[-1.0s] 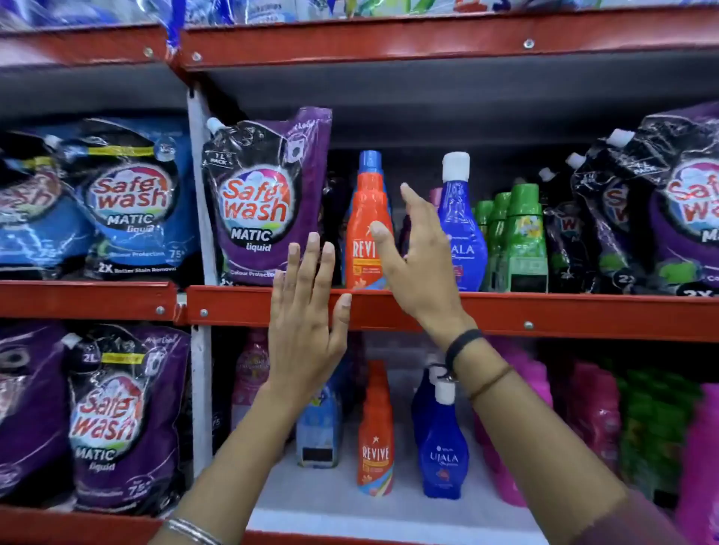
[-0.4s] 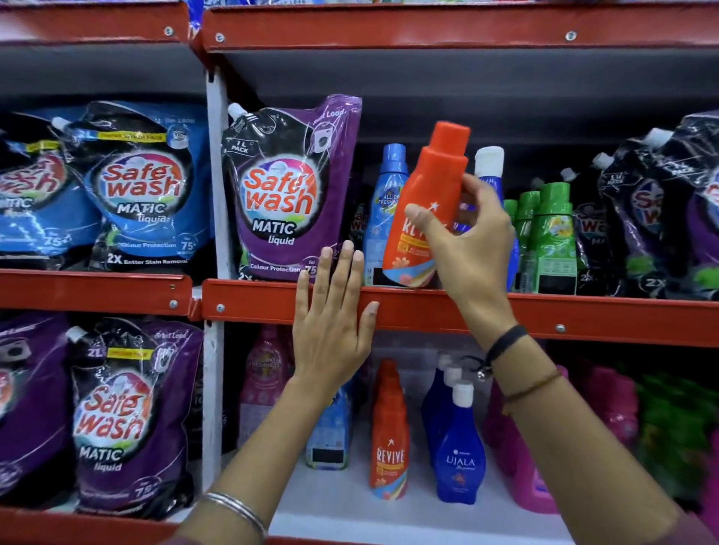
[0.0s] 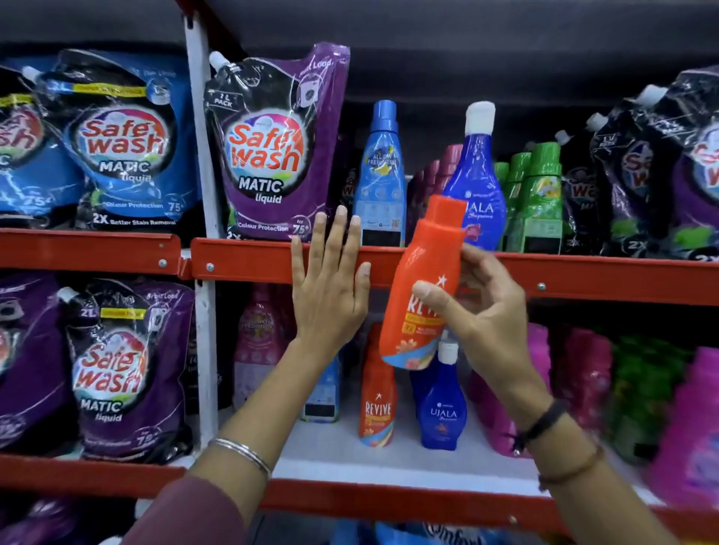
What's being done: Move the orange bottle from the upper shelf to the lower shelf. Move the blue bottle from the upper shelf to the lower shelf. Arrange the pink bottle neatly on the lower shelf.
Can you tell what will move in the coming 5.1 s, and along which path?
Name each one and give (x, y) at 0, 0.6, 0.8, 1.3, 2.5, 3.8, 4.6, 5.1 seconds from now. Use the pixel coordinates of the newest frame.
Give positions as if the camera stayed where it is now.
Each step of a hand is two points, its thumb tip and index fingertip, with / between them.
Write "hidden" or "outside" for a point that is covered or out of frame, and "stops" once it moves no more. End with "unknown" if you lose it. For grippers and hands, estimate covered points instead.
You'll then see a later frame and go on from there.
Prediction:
orange Revive bottle: (424, 285) (380, 400) (376, 406) (385, 413) stops
blue Ujala bottle with white cap: (475, 183) (475, 183) (475, 183) (475, 183) (547, 207) (449, 408) stops
pink Vanish bottle: (692, 433) (692, 433) (692, 433) (692, 433) (692, 433) (692, 433) (707, 411) (662, 390)
left hand: (362, 262)/(351, 218) (358, 247)/(348, 204) (358, 247)/(346, 205) (361, 252)/(350, 207) (424, 254)/(408, 208) (430, 261)/(412, 218) (485, 258)/(466, 212) (485, 258)/(466, 213)
right hand: (417, 289)/(444, 248) (369, 406)/(390, 371) (367, 413)/(386, 378) (417, 354)/(426, 324) (535, 215)/(547, 182) (446, 414)/(453, 385) (652, 419)/outside (604, 402)/(665, 395)

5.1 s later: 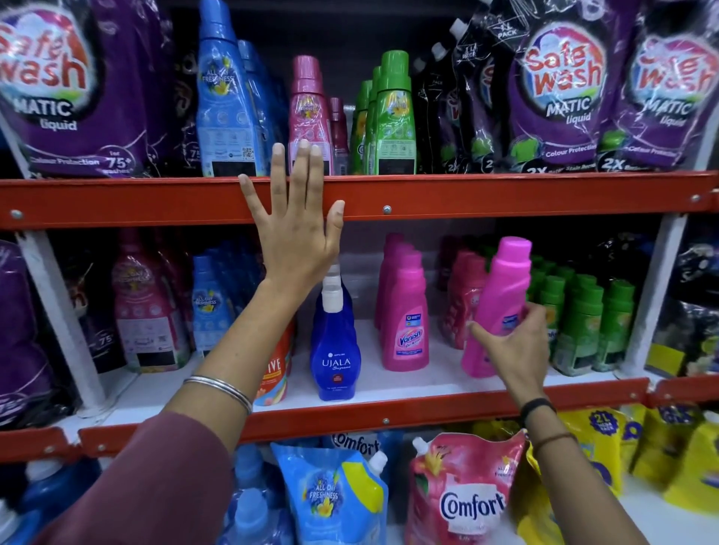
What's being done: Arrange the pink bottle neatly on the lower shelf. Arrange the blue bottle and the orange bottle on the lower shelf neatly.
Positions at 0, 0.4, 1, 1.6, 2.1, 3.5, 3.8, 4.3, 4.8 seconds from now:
orange Revive bottle: (275, 365) (275, 365) (275, 365) (275, 365) (275, 365) (275, 365) (275, 365) (275, 365) (261, 355)
pink Vanish bottle: (499, 307) (421, 317) (416, 326) (428, 327) (420, 327) stops
left hand: (336, 196)/(311, 148) (336, 199)/(311, 151) (341, 209)/(319, 160) (415, 345)/(405, 316) (392, 346)/(399, 329) (290, 350)/(315, 336) (291, 350)/(315, 335) (230, 361)/(252, 331) (212, 356)/(242, 334)
right hand: (467, 323)/(516, 311) (395, 333)/(444, 320) (391, 333)/(446, 331) (459, 336)/(444, 331) (451, 352)/(436, 335) (373, 351)/(353, 342) (373, 351)/(353, 342) (323, 372)/(313, 348) (281, 355)/(279, 345)

